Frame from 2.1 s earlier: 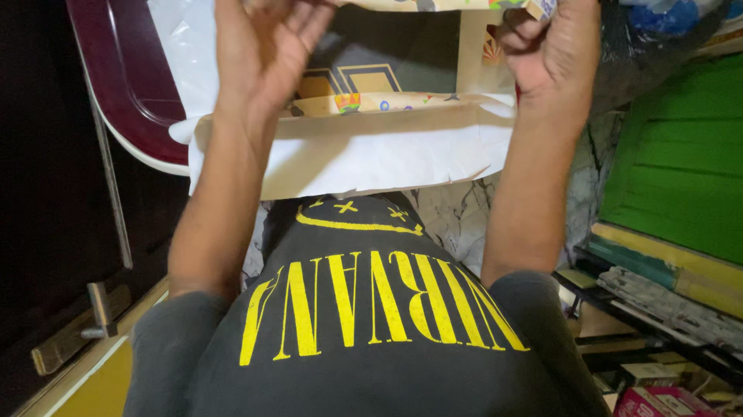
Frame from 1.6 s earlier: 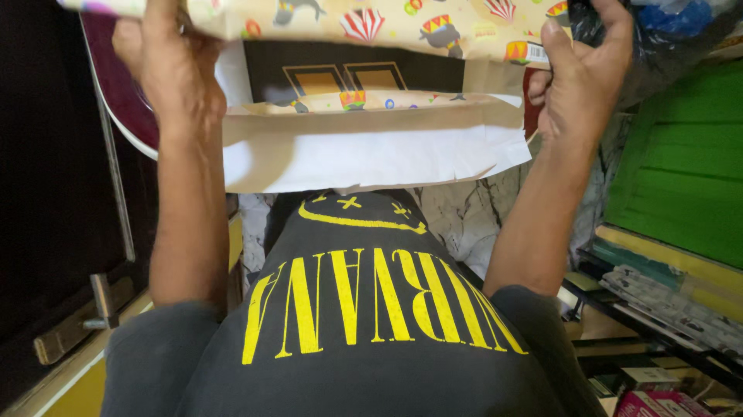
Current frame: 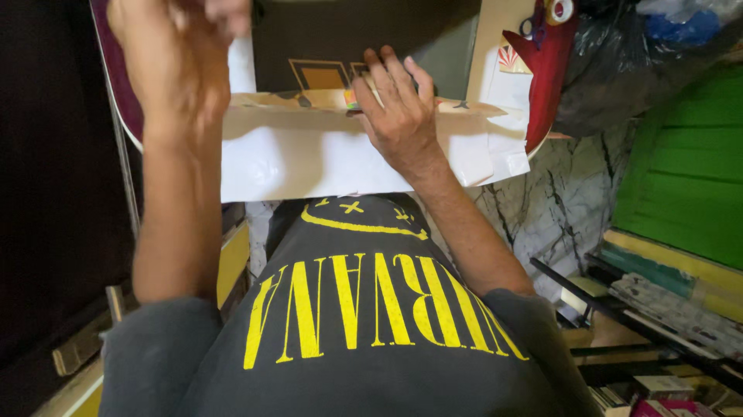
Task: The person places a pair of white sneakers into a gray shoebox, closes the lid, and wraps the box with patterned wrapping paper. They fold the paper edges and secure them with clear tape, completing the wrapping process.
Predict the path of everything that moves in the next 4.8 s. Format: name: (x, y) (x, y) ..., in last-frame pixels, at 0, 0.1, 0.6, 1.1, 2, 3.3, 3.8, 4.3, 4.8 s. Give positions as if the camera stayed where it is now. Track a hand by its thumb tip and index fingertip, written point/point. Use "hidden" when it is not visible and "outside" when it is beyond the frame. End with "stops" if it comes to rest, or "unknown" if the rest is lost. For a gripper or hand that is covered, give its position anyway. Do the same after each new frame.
circus-patterned wrapping paper: (325, 102) (316, 17) (312, 31) (318, 36) (337, 42) (362, 63) (353, 62) stops
right hand: (357, 107)/(360, 78) (357, 108)/(360, 79) (353, 114)/(357, 75) (347, 123)/(354, 79) (450, 34)/outside (516, 105)/(516, 97) (500, 109)/(499, 104) (500, 112)/(498, 108) (426, 135)/(450, 106)

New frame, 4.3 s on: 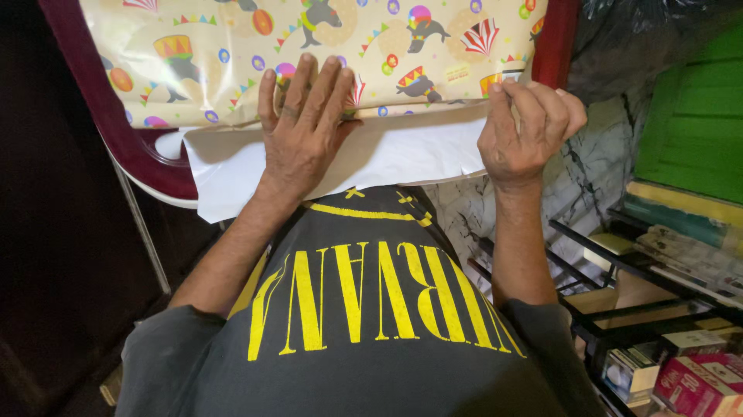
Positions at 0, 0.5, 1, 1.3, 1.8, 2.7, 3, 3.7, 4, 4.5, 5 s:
left hand: (353, 128)/(345, 76) (352, 121)/(344, 84) (358, 119)/(348, 82) (357, 120)/(350, 81) (358, 122)/(351, 82) (359, 123)/(352, 85) (359, 123)/(352, 86) (361, 122)/(353, 89) (362, 119)/(353, 90) (352, 104)/(384, 82) (352, 111)/(380, 84)
right hand: (497, 89)/(493, 86) (418, 124)/(438, 92) (488, 99)/(473, 98) (489, 85)/(475, 87) (499, 88)/(496, 105) (496, 83)/(488, 86) (497, 78)/(490, 92) (489, 88)/(487, 101) (490, 86)/(483, 101) (488, 85)/(491, 101) (407, 123)/(426, 94)

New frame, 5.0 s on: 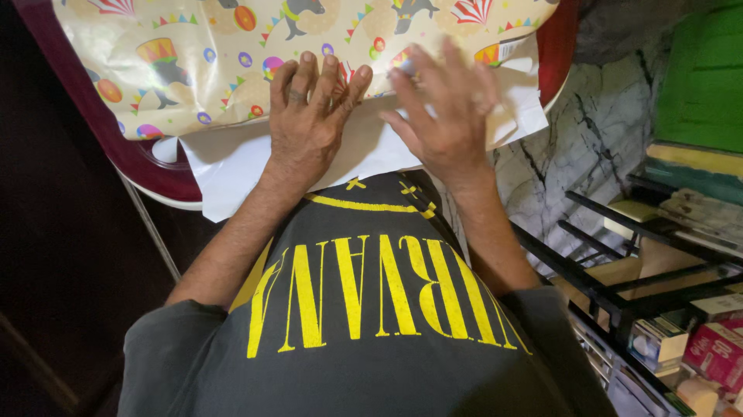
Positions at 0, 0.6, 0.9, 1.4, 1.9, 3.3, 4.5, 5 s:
circus-patterned wrapping paper: (323, 41) (311, 39) (300, 43) (310, 41) (322, 43) (330, 45) (321, 19) outside
left hand: (339, 100)/(365, 69) (316, 106)/(311, 73) (265, 111)/(258, 96) (277, 109)/(268, 76) (295, 100)/(292, 69) (347, 95)/(348, 65) (351, 89)/(359, 63) (341, 96)/(355, 60)
right hand: (396, 109)/(411, 78) (392, 88)/(394, 77) (395, 85)/(389, 78) (401, 78)/(390, 70) (402, 81)/(403, 72) (418, 77)/(404, 59) outside unknown

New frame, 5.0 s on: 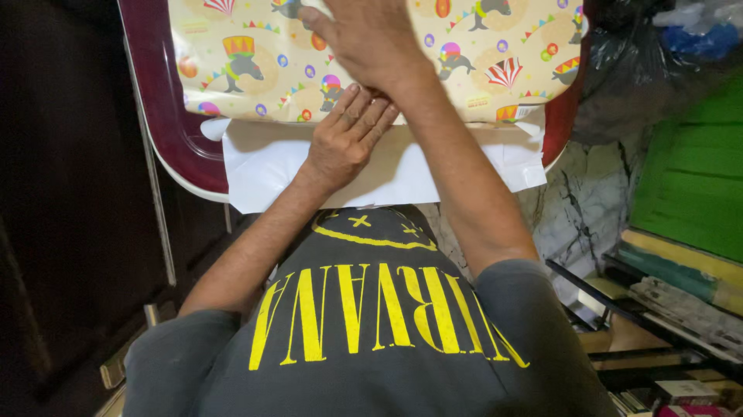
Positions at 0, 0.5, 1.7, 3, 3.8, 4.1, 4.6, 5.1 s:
circus-patterned wrapping paper: (371, 52) (371, 54) (362, 56) (366, 73) (367, 59) (373, 52) (365, 49) (366, 57)
left hand: (373, 131)/(391, 104) (374, 125)/(395, 101) (387, 132)/(401, 96) (360, 132)/(372, 116) (362, 130)/(376, 113) (360, 127)/(380, 113) (364, 124)/(378, 110) (359, 128)/(376, 114)

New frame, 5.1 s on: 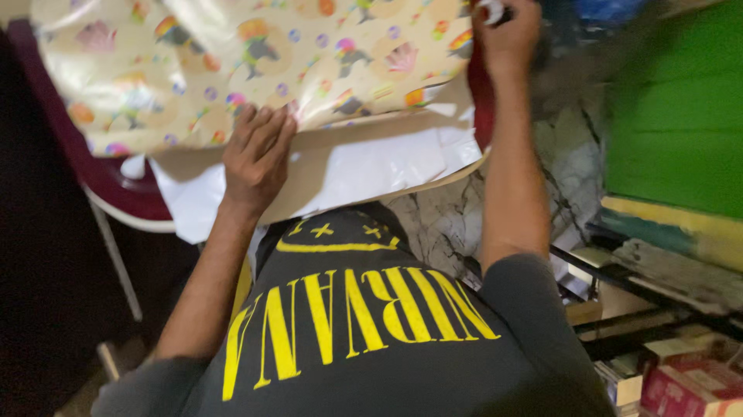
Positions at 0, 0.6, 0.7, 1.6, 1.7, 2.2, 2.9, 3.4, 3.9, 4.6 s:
circus-patterned wrapping paper: (267, 64) (268, 79) (270, 80) (278, 89) (278, 89) (286, 84) (272, 85) (272, 83) (271, 83) (262, 85)
roll of clear tape: (491, 12) (396, 134) (383, 162) (362, 148) (364, 147) (380, 144) (388, 144) (407, 158) (400, 146) (392, 144)
left hand: (281, 136)/(291, 119) (283, 134)/(288, 119) (285, 135)/(290, 119) (261, 142)/(253, 129) (251, 145)/(238, 130) (246, 142)/(233, 128) (341, 151)/(328, 103) (356, 117)/(361, 83) (350, 120)/(371, 87) (347, 122)/(372, 94)
right hand: (482, 8)/outside (395, 158)/(411, 108) (356, 170)/(368, 120) (350, 128)/(351, 102) (349, 129)/(350, 102) (363, 124)/(375, 101) (374, 122)/(382, 103) (386, 136)/(407, 116) (380, 126)/(392, 106) (375, 126)/(380, 100)

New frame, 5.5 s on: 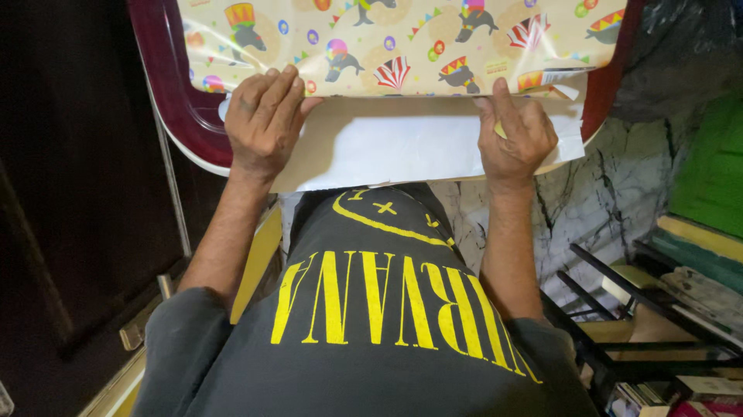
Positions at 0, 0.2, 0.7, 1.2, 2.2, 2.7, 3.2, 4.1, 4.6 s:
roll of clear tape: (500, 130) (500, 129) (500, 129) (502, 128) (466, 117) (427, 108) (417, 110) stops
left hand: (316, 99)/(297, 82) (317, 97)/(299, 84) (322, 102)/(304, 80) (398, 94)/(411, 70) (395, 105)/(412, 84) (409, 110)/(411, 81) (407, 113)/(406, 86) stops
right hand: (480, 103)/(497, 79) (479, 102)/(496, 79) (481, 102)/(501, 79) (481, 102)/(503, 78) (484, 120)/(481, 105) (425, 120)/(452, 92) (416, 131)/(427, 104) (414, 133)/(431, 116) (414, 134)/(425, 110)

